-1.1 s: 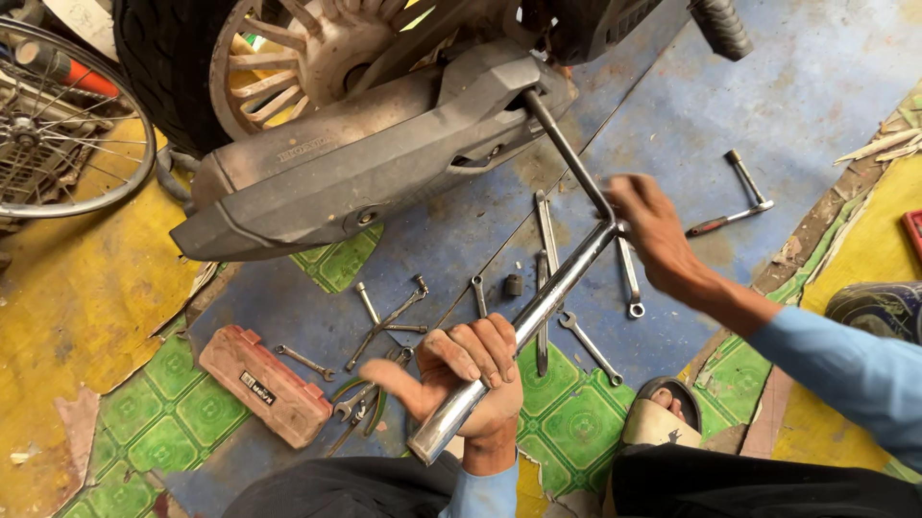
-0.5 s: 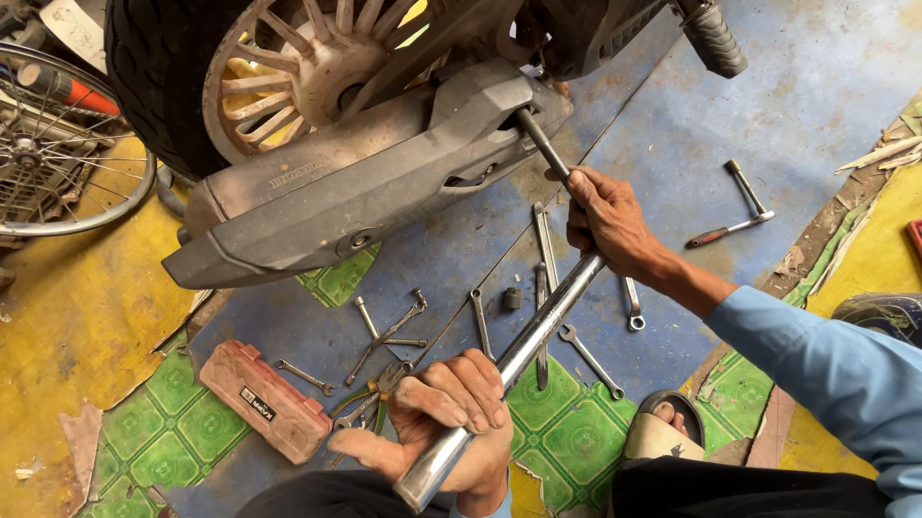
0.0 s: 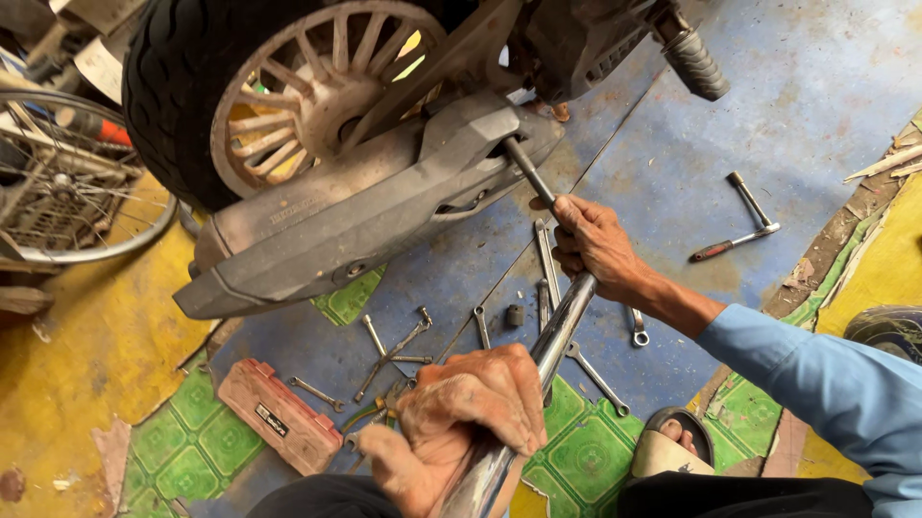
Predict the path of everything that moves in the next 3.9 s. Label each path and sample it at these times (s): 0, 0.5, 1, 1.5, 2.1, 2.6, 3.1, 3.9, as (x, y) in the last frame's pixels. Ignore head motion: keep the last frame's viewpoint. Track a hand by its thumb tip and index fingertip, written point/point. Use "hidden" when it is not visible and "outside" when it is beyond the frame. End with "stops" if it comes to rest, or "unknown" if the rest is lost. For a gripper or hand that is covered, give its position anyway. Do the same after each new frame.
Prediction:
long chrome socket wrench with extension bar: (555, 340) (560, 328) (562, 323) (582, 309) (553, 330) (494, 371) (495, 423) (498, 341)
left hand: (349, 447)/(515, 448) (543, 462)/(520, 460) (565, 422)/(523, 435) (739, 367)/(665, 377) (384, 509)/(550, 449) (213, 472)/(375, 471) (246, 441)/(349, 487) (373, 391)/(395, 390)
right hand: (561, 202)/(534, 211) (550, 213)/(521, 222) (533, 218)/(505, 228) (528, 214)/(505, 223) (533, 208)/(508, 218) (547, 235)/(525, 241) (570, 293)/(547, 305) (539, 234)/(541, 254)

